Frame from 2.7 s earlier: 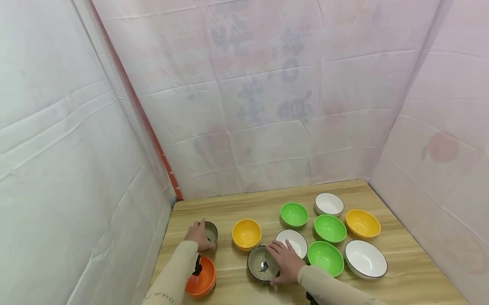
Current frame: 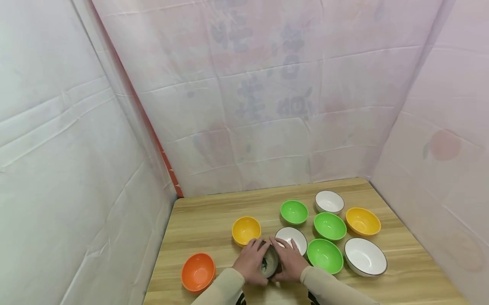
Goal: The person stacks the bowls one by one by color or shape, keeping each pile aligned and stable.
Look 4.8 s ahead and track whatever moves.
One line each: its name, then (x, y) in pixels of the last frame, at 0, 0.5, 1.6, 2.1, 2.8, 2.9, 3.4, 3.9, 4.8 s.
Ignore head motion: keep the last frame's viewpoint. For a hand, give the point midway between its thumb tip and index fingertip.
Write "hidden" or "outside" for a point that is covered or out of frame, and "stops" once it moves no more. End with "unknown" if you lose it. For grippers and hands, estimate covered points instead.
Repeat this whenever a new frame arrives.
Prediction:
gray ceramic bowl with dark rim: (265, 261) (265, 261) (240, 262) (233, 257) (227, 253) stops
gray ceramic bowl with dark rim: (269, 270) (269, 270) (241, 275) (234, 271) (229, 269) (229, 269) hidden hidden hidden
white bowl with dark rim: (292, 241) (292, 241) (292, 241) (292, 241) (292, 241) (292, 241) (292, 241) (290, 243) (276, 249)
left hand: (278, 265) (278, 267) (246, 281) (242, 281) (237, 280) (238, 281) (265, 284) (279, 266) (278, 264)
right hand: (278, 262) (277, 265) (256, 268) (249, 270) (248, 268) (249, 268) (281, 243) (313, 235) (296, 243)

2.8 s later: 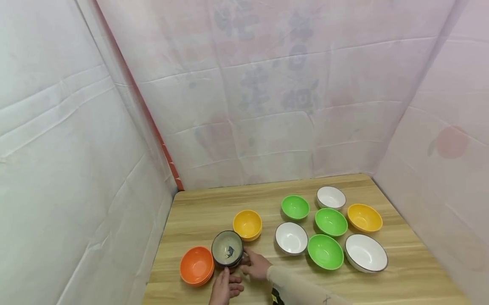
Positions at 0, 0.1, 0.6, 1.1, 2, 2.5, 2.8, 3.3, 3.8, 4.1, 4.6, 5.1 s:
white bowl with dark rim: (291, 238) (291, 238) (291, 238) (291, 238) (277, 244) (271, 247) stops
left hand: (237, 274) (238, 275) (265, 278) (279, 261) (278, 259) stops
right hand: (248, 262) (249, 262) (282, 238) (313, 231) (297, 239) (292, 243) (291, 246) (291, 247) (316, 228) (349, 231) (370, 252) (369, 254)

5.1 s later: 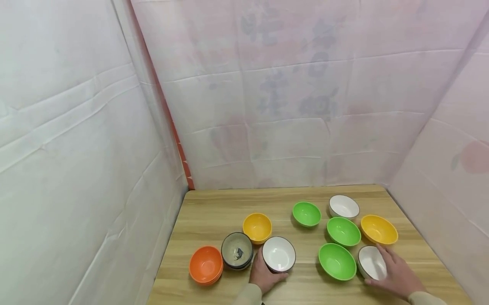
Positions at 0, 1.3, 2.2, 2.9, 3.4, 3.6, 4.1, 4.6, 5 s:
white bowl with dark rim: (279, 254) (278, 255) (278, 255) (272, 260) (272, 266) (271, 267) (272, 268) (279, 270) (278, 270)
white bowl with dark rim: (375, 264) (370, 251) (318, 237) (282, 242) (276, 248) stops
right hand: (383, 267) (379, 252) (325, 241) (288, 245) (280, 252) (280, 254) (278, 256) (296, 240) (299, 248)

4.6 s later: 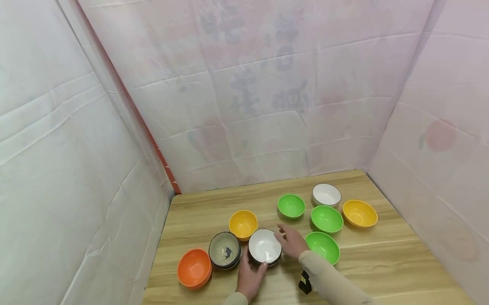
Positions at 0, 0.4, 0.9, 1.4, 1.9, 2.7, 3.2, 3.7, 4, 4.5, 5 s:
right hand: (282, 233) (285, 241) (285, 241) (315, 210) (340, 204) (330, 207) (325, 209) (326, 209) (326, 207) (329, 204) (331, 199)

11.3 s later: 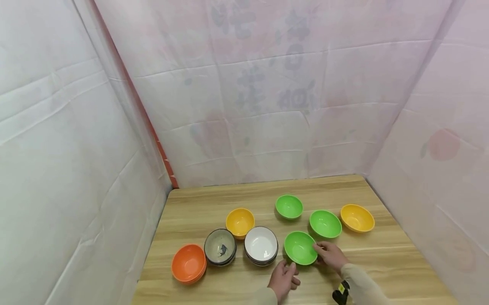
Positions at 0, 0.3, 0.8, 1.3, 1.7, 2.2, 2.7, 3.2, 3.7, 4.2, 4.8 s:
green plastic bowl: (300, 248) (295, 246) (292, 241) (292, 241) (292, 241) (295, 242) (293, 242) (293, 242) (294, 242) (292, 242) (290, 248)
green plastic bowl: (325, 225) (325, 225) (325, 225) (325, 225) (326, 224) (325, 224) (325, 223) (323, 223) (320, 221) (307, 223) (298, 232)
left hand: (301, 266) (299, 263) (295, 261) (297, 259) (306, 268) (307, 250) (296, 249) (296, 249) (297, 244) (306, 256) (302, 261)
right hand: (322, 250) (316, 250) (312, 248) (321, 247) (347, 241) (352, 238) (347, 235) (344, 235) (341, 231) (330, 228) (319, 231)

